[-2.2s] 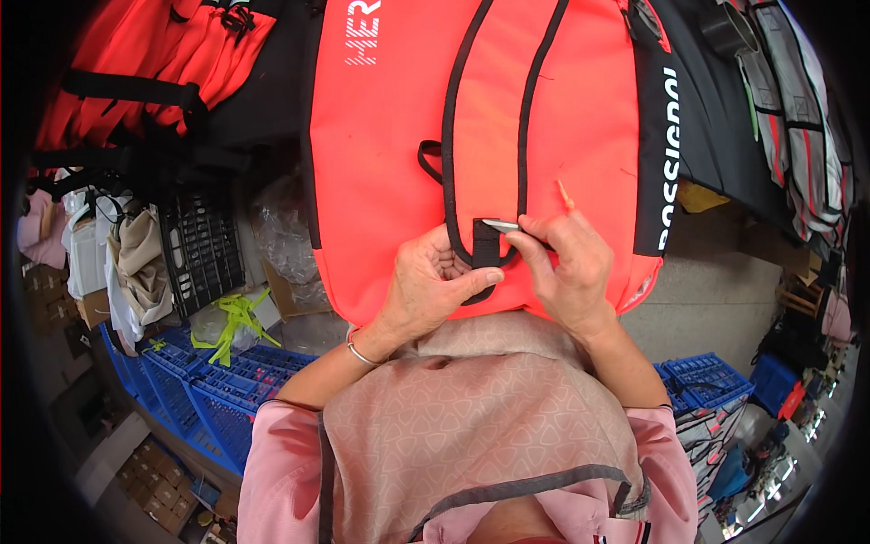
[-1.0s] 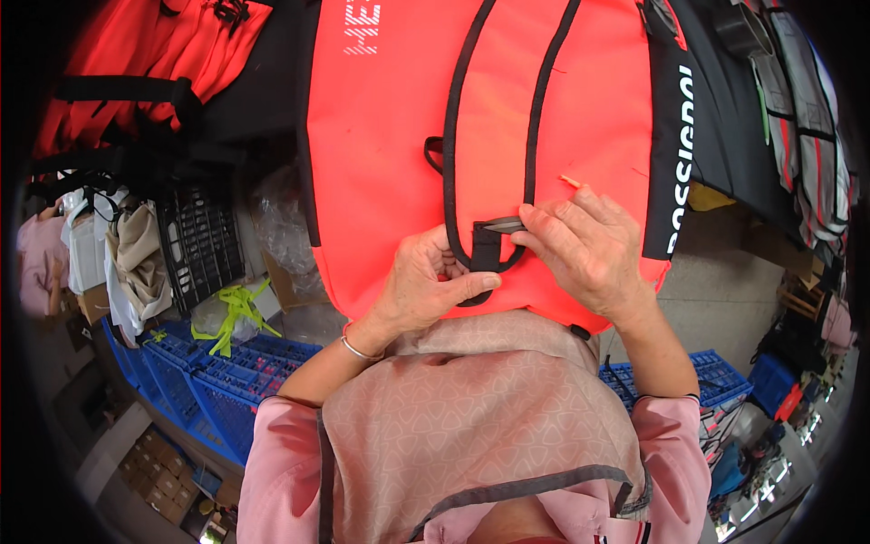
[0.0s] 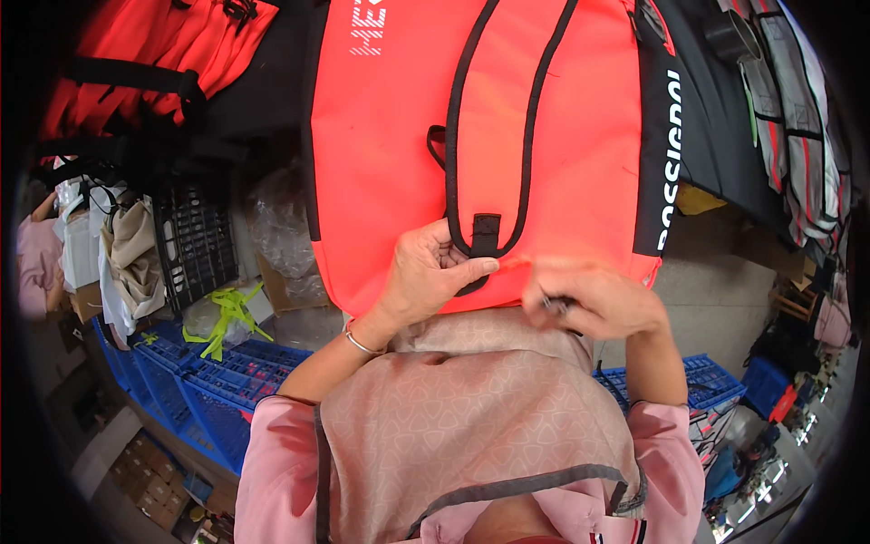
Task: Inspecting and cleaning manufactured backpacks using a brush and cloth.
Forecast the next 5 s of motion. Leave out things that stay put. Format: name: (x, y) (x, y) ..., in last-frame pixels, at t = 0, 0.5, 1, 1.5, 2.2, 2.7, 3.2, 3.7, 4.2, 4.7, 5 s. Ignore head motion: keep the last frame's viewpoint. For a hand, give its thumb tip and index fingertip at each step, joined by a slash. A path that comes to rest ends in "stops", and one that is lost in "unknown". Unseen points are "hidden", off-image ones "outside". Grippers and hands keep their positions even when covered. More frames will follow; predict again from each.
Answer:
neon red Rossignol backpack: (487, 122) (489, 122) (485, 122) (485, 122) (482, 121) (488, 122) (487, 120) (487, 122) (489, 116) (534, 108) (521, 102)
thread snips with orange cord: (557, 303) (509, 247) (587, 254) (532, 224) (516, 212) (487, 253) (575, 220) (513, 218) (551, 182) (614, 141) (607, 169)
left hand: (495, 262)/(491, 242) (500, 267)/(500, 237) (498, 261)/(494, 240) (498, 266)/(495, 233) (495, 268)/(493, 236) (505, 265)/(503, 240) (496, 267)/(496, 235) (500, 262)/(500, 234) (511, 261)/(510, 236) (523, 203)/(538, 183) (532, 198)/(542, 176)
right hand: (541, 310)/(541, 295) (517, 235)/(503, 215) (558, 255)/(563, 257) (523, 255)/(536, 212) (518, 224)/(530, 201) (499, 248)/(494, 227) (543, 235)/(568, 210) (518, 230)/(530, 208) (539, 196)/(557, 177) (594, 132)/(594, 104) (598, 173)/(618, 172)

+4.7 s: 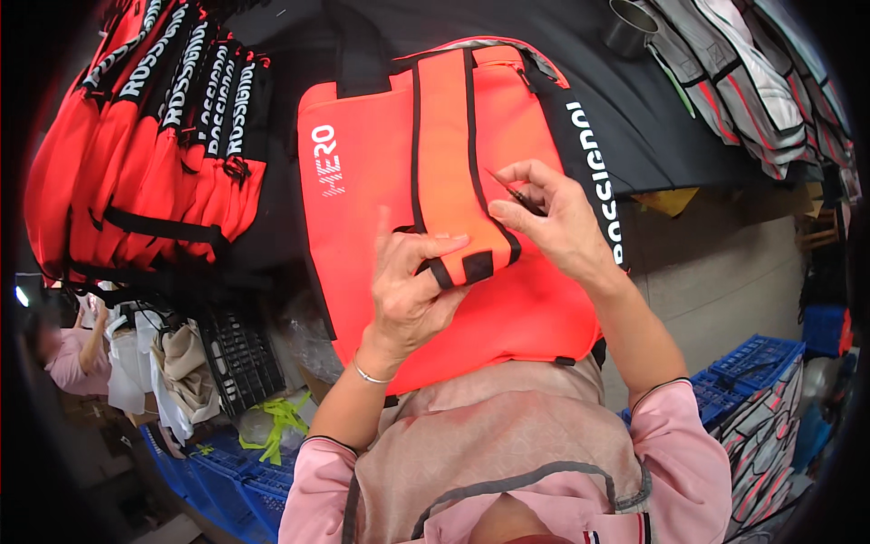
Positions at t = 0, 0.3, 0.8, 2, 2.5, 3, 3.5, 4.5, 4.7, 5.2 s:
neon red Rossignol backpack: (451, 201) (447, 198) (454, 197) (454, 195) (453, 201) (443, 193) (442, 193) (445, 184) (446, 191) (465, 194)
thread snips with orange cord: (521, 199) (520, 224) (582, 164) (444, 72) (436, 82) (386, 86) (380, 93) (423, 71) (427, 146) (485, 134)
left hand: (472, 276)/(470, 258) (483, 269)/(480, 250) (513, 368)/(491, 353) (411, 106)/(406, 85) (363, 104)/(349, 95) (362, 109)/(364, 105) (363, 111)/(369, 109) (292, 60)/(328, 56) (290, 30)/(306, 34) (461, 203)/(459, 171)
right hand: (495, 202)/(499, 175) (511, 231)/(532, 222) (580, 164)/(582, 169) (444, 74)/(450, 62) (435, 86)/(438, 74) (388, 94)/(395, 79) (385, 96)/(391, 82) (390, 70)/(398, 43) (413, 139)/(410, 112) (451, 150)/(460, 156)

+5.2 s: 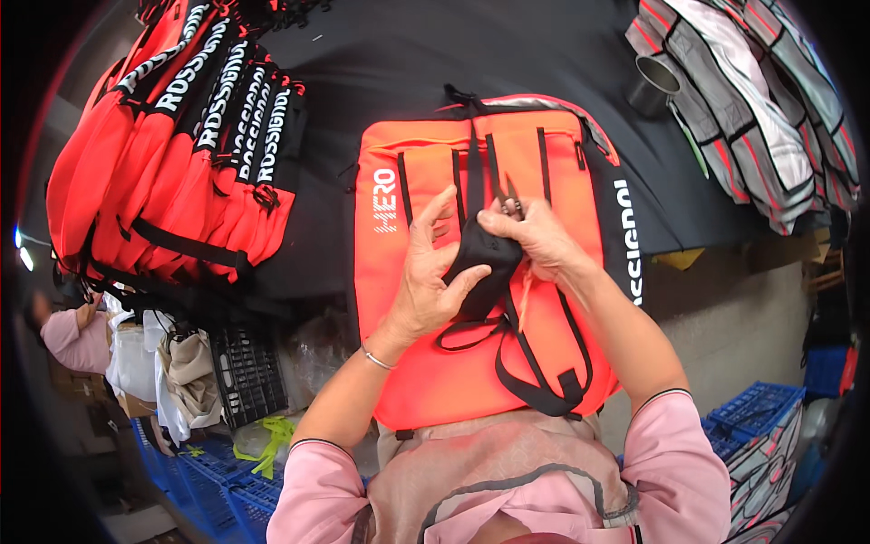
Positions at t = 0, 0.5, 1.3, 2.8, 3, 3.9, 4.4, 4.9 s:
thread snips with orange cord: (510, 203) (515, 261) (503, 284) (605, 273) (493, 336) (515, 271) (533, 324) (532, 319)
left hand: (482, 267)/(482, 237) (463, 291)/(459, 273) (471, 302)/(473, 286) (452, 346)/(442, 354) (456, 314)/(448, 334) (485, 354)/(462, 349) (497, 352)/(484, 337) (499, 348)/(475, 344)
right hand: (477, 216)/(484, 221) (509, 258)/(515, 256) (501, 283)/(512, 285) (588, 283)/(599, 269) (510, 332)/(504, 317) (495, 281)/(512, 298) (526, 337)/(546, 311) (529, 331)/(545, 308)

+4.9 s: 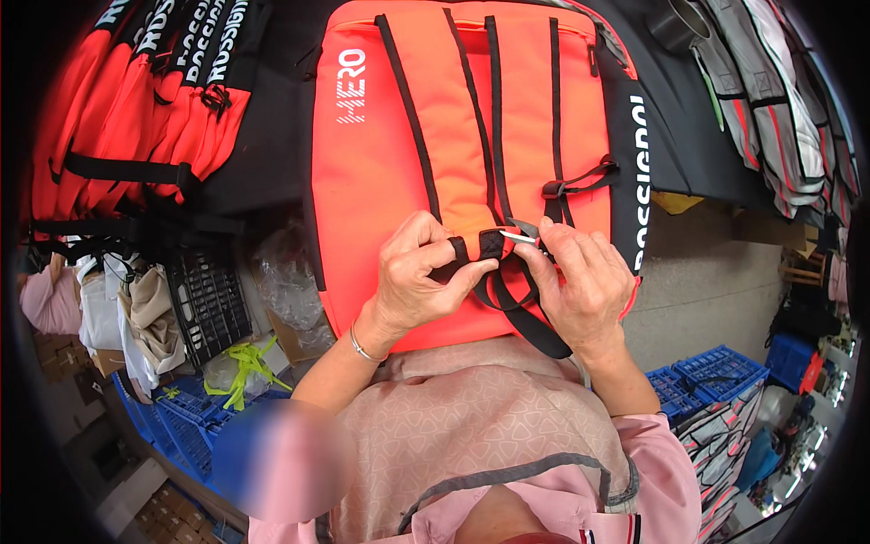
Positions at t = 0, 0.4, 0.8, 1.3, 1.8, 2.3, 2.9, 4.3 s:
thread snips with orange cord: (529, 235) (527, 232) (525, 231) (539, 228) (531, 235) (598, 192) (522, 237) (483, 288)
left hand: (485, 266)/(457, 259) (483, 265)/(465, 253) (484, 266)/(466, 254) (480, 263)/(478, 236) (479, 266)/(462, 257) (479, 266)/(471, 244) (483, 266)/(483, 237) (449, 238)/(428, 259)
right hand: (524, 249)/(547, 224) (521, 247)/(545, 222) (523, 244)/(542, 223) (531, 236)/(548, 223) (522, 245)/(545, 234) (607, 192)/(579, 202) (513, 246)/(541, 244) (495, 275)/(485, 255)

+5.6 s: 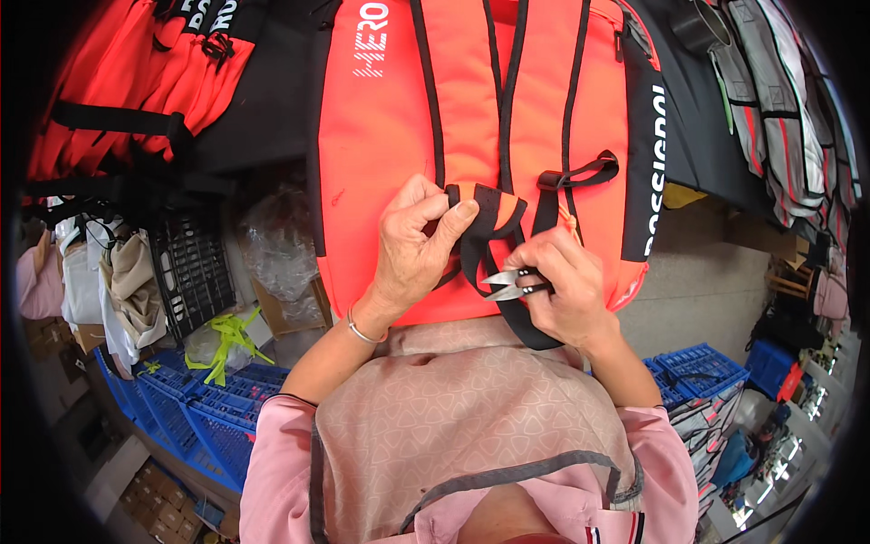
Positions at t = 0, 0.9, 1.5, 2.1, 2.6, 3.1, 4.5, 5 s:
thread snips with orange cord: (517, 283) (520, 237) (518, 235) (527, 246) (561, 257) (549, 141) (527, 248) (623, 261)
left hand: (476, 209)/(445, 222) (471, 203)/(450, 220) (473, 201)/(454, 218) (470, 198)/(450, 219) (459, 184)/(456, 204) (477, 217)/(466, 222) (481, 208)/(469, 215) (480, 258)/(463, 260)
right hand: (523, 272)/(519, 263) (516, 251)/(539, 231) (518, 251)/(536, 226) (521, 258)/(543, 234) (565, 246)/(559, 232) (547, 145)/(556, 140) (526, 254)/(543, 242) (592, 283)/(610, 224)

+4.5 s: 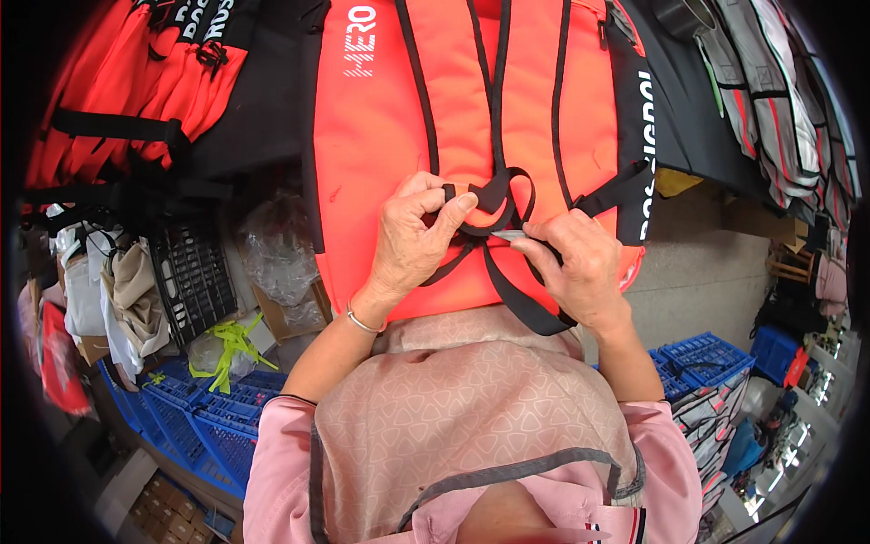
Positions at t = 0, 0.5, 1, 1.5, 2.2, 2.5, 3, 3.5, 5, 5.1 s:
neon red Rossignol backpack: (476, 133) (477, 134) (482, 134) (494, 114) (473, 120) (469, 116) (473, 105) (475, 94) (462, 75) (462, 75)
thread snips with orange cord: (519, 237) (615, 244) (670, 181) (653, 149) (660, 47) stops
green and white toothbrush: (711, 79) (711, 79) (711, 79) (711, 79) (711, 79) (702, 60) (720, 33) (697, 16) (709, 49) (703, 45)
left hand: (473, 200)/(461, 209) (474, 250)/(458, 252) (321, 248)/(295, 268) (384, 62)/(377, 45) (454, 127)/(453, 70) (450, 121)/(447, 62) (454, 120)/(446, 63) (458, 121)/(448, 62) outside outside
right hand: (519, 244)/(535, 231) (586, 269)/(601, 209) (644, 168)/(650, 159) (641, 144)/(639, 148) (658, 58)/(667, 53) (700, 86)/(710, 84) (728, 64)/(732, 62) (704, 24)/(701, 25) (726, 88)/(726, 88) (718, 84)/(717, 83)

